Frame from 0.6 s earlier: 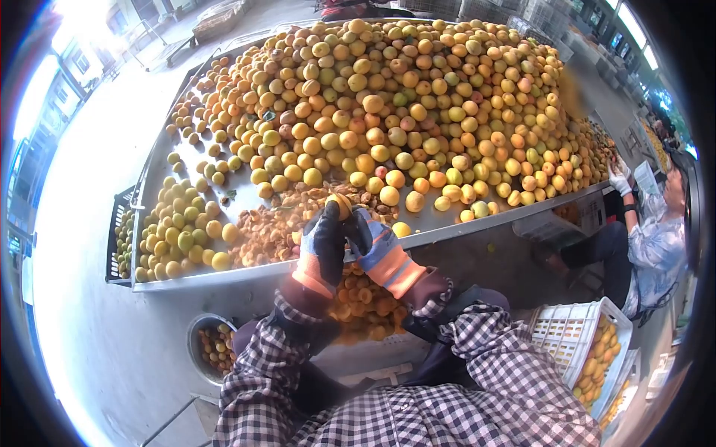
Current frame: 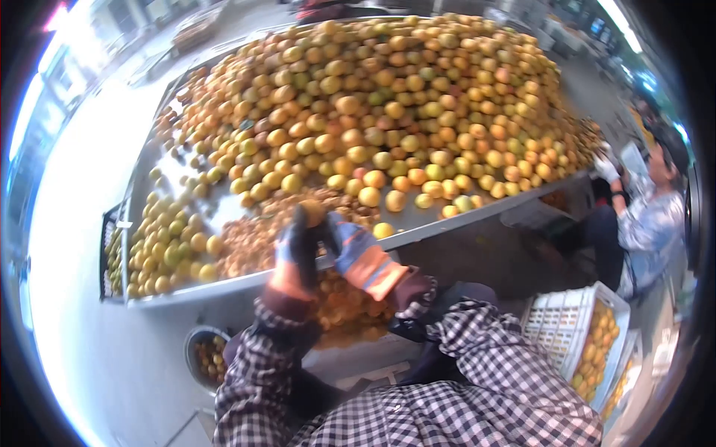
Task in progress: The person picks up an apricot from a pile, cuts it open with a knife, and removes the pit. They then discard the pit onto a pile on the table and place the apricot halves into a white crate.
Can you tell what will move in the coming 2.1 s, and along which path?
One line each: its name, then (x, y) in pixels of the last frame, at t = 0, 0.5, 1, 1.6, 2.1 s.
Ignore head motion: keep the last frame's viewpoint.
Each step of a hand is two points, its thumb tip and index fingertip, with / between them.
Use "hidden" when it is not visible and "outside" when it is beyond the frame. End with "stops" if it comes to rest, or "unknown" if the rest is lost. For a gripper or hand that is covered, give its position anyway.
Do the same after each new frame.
yellow-orange apricot: (312, 211) (316, 210) (309, 213) (310, 208) (325, 192)
small knife: hidden hidden hidden (305, 199) (322, 176)
left hand: (298, 210)/(323, 211) (314, 209)/(316, 202) (311, 214)/(312, 207) (303, 221)/(297, 201) (290, 222)/(295, 195)
right hand: (327, 241)/(324, 225) (338, 223)/(330, 193) (317, 239)/(315, 203) (315, 236)/(320, 194) (330, 207)/(330, 186)

